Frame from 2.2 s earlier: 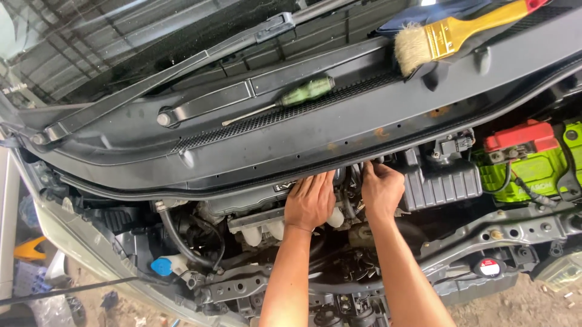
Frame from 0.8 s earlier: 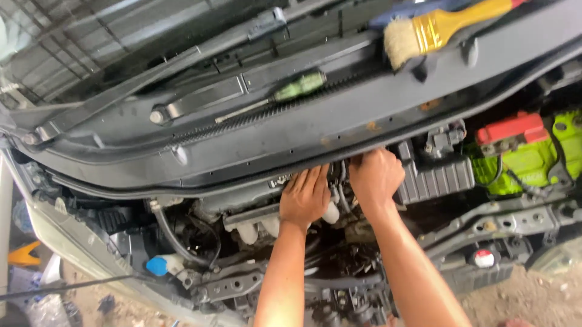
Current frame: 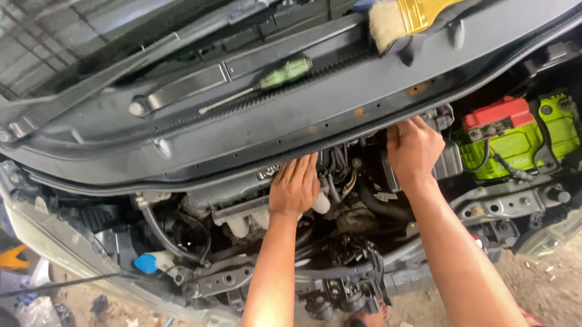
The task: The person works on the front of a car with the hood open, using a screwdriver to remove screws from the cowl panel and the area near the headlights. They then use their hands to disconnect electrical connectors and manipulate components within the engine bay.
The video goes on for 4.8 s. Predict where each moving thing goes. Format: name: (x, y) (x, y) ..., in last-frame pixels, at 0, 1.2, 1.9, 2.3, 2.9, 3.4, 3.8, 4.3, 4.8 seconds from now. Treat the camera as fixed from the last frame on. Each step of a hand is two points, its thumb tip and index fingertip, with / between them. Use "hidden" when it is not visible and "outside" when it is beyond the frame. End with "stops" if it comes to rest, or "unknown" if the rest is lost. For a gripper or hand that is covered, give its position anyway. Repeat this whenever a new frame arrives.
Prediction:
black electrical connector with grey wire: (444, 120) hidden (449, 120) (449, 122) (446, 120) (447, 116) (450, 114) stops
left hand: (314, 174)/(317, 152) (315, 175)/(316, 152) (317, 172)/(321, 150) (323, 173)/(321, 154) (379, 129)/(391, 109) (387, 123)/(398, 105) (394, 122)/(405, 108) (406, 131)/(416, 119) (415, 119)/(426, 104)
right hand: (394, 128)/(395, 131) (413, 121)/(433, 104) (453, 112)/(451, 115) (445, 116)/(445, 115) (451, 112)/(447, 118) (431, 106)/(438, 113) (429, 112)/(434, 103) (447, 108)/(456, 110) (446, 112)/(444, 120)

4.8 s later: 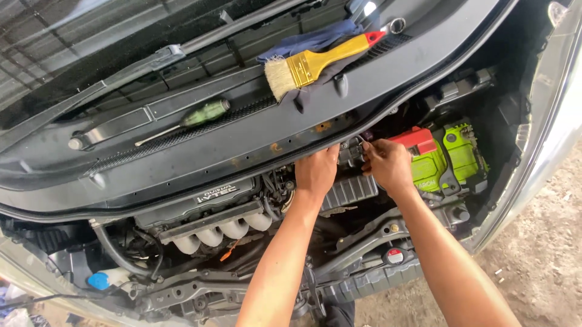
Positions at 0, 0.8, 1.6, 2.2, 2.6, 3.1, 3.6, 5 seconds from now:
left hand: (333, 152)/(341, 139) (337, 186)/(330, 172) (342, 171)/(336, 166) (340, 171)/(333, 171) (342, 171)/(336, 179) (344, 170)/(337, 162) (344, 171)/(336, 161) (347, 155)/(333, 160)
right hand: (359, 146)/(360, 151) (345, 168)/(350, 153) (353, 167)/(353, 155) (358, 164)/(355, 149) (359, 165)/(355, 153) (357, 150)/(369, 156) (351, 157)/(366, 155) (353, 149)/(360, 148)

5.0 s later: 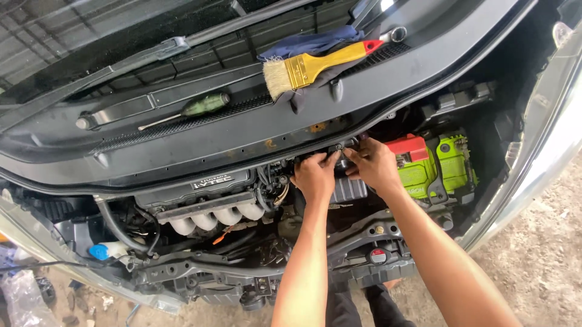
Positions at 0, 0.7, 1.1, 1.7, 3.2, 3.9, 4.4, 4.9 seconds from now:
left hand: (339, 154)/(327, 158) (356, 171)/(352, 172) (404, 189)/(410, 187) (397, 185)/(384, 180) (385, 208)/(386, 193) (375, 177)/(371, 172) (373, 176)/(372, 177) (372, 176)/(374, 176)
right hand: (345, 149)/(353, 149) (385, 183)/(388, 174) (439, 182)/(447, 181) (473, 196)/(475, 189) (418, 207)/(413, 195) (394, 185)/(407, 182) (394, 183)/(398, 178) (473, 180)/(473, 183)

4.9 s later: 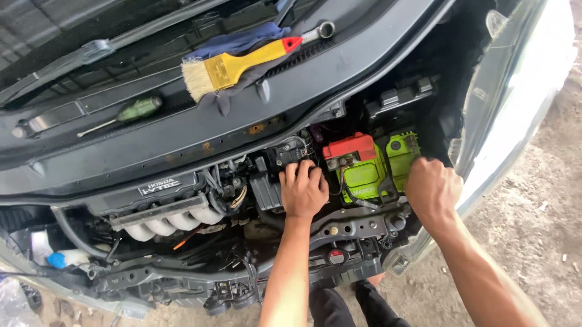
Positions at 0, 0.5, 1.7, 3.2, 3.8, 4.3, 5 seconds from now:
left hand: (316, 175)/(318, 176) (316, 177)/(317, 176) (367, 202)/(365, 207) (320, 195)/(320, 192) (322, 191)/(320, 188) (327, 196)/(321, 184) (334, 274)/(336, 263)
right hand: (420, 176)/(421, 179) (422, 179)/(420, 183) (413, 207)/(419, 203) (337, 190)/(339, 172) (341, 190)/(338, 187) (352, 199)/(344, 200) (357, 286)/(351, 267)

